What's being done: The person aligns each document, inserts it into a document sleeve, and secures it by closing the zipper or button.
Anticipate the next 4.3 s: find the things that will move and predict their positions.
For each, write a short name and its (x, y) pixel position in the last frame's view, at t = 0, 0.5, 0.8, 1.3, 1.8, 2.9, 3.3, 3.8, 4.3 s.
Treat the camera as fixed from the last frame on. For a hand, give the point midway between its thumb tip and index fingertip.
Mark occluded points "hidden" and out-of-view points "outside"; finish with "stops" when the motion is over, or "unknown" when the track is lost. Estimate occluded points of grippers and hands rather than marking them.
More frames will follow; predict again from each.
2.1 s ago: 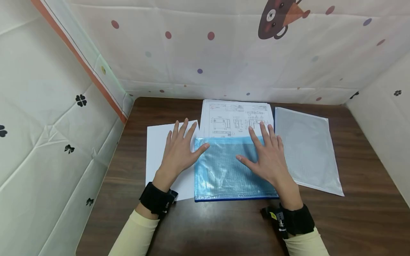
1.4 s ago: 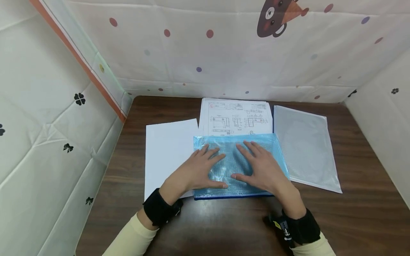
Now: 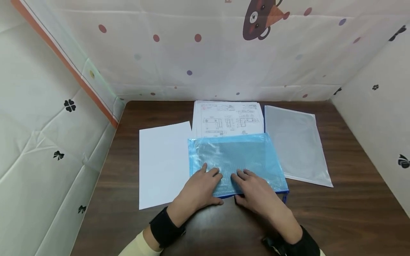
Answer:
blue mesh zipper document sleeve: (234, 165) (236, 166) (236, 165) (237, 162) (238, 160) (241, 158) (242, 149) (261, 128) (258, 140)
left hand: (225, 191) (224, 192) (222, 193) (223, 189) (222, 186) (221, 187) (227, 184) (231, 149) (235, 133)
right hand: (234, 188) (237, 193) (236, 194) (236, 187) (250, 171) (283, 167) (287, 158) (308, 120) (254, 131)

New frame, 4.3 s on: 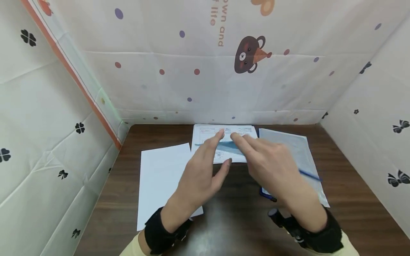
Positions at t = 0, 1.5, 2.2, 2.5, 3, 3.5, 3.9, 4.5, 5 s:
blue mesh zipper document sleeve: (247, 153) (250, 153) (247, 158) (248, 160) (245, 160) (246, 165) (246, 166) (245, 164) (243, 162)
left hand: (227, 147) (222, 158) (218, 158) (221, 161) (218, 159) (221, 163) (221, 162) (221, 162) (216, 160)
right hand: (243, 145) (219, 159) (215, 158) (218, 162) (215, 159) (219, 163) (221, 163) (222, 161) (226, 158)

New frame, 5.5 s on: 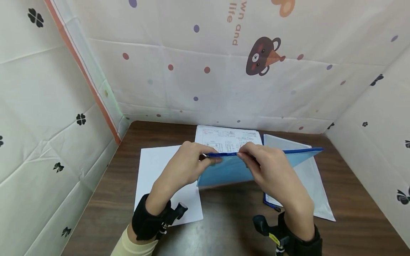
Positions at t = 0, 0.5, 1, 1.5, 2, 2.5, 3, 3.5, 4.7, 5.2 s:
blue mesh zipper document sleeve: (252, 166) (253, 166) (251, 167) (249, 167) (249, 167) (248, 166) (245, 166) (249, 169) (243, 167) (239, 164)
left hand: (222, 161) (221, 161) (218, 160) (213, 155) (211, 153) (207, 151) (205, 149) (213, 155) (208, 150) (203, 147)
right hand: (241, 159) (242, 158) (244, 157) (247, 156) (252, 155) (254, 154) (259, 153) (253, 152) (256, 152) (262, 151)

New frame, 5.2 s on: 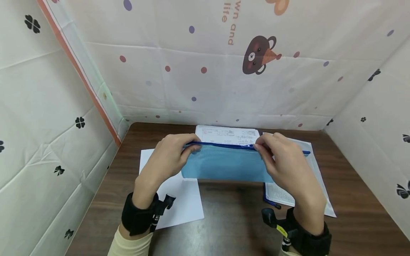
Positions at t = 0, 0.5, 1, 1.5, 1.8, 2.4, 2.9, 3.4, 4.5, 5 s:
blue mesh zipper document sleeve: (237, 163) (233, 161) (231, 160) (230, 160) (229, 159) (227, 156) (223, 153) (221, 151) (218, 147) (218, 146)
left hand: (201, 146) (196, 144) (192, 143) (191, 141) (190, 141) (188, 139) (185, 137) (182, 135) (173, 130) (174, 130)
right hand: (259, 149) (260, 148) (263, 147) (266, 146) (267, 145) (272, 140) (280, 135) (283, 136) (302, 133) (302, 131)

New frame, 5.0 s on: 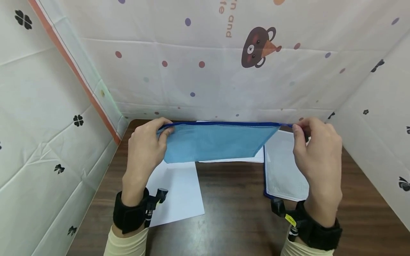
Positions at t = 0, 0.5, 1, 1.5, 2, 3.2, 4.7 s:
blue mesh zipper document sleeve: (217, 142) (218, 140) (247, 141) (249, 136) (266, 131) (257, 136) (251, 137)
left hand: (172, 127) (177, 128) (200, 132) (204, 133) (211, 141) (234, 156) (234, 148)
right hand: (302, 126) (287, 123) (254, 137) (260, 131) (266, 124) (237, 151) (235, 148)

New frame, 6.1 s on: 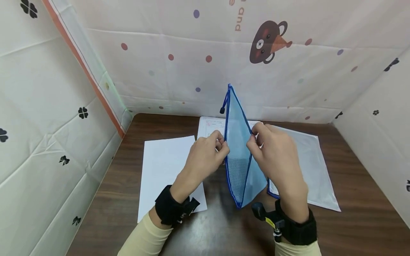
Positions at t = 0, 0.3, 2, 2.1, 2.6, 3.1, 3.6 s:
blue mesh zipper document sleeve: (245, 151) (241, 158) (243, 181) (242, 181) (240, 177) (245, 173) (248, 168)
right hand: (256, 137) (254, 140) (232, 146) (238, 145) (237, 145) (248, 138) (246, 135)

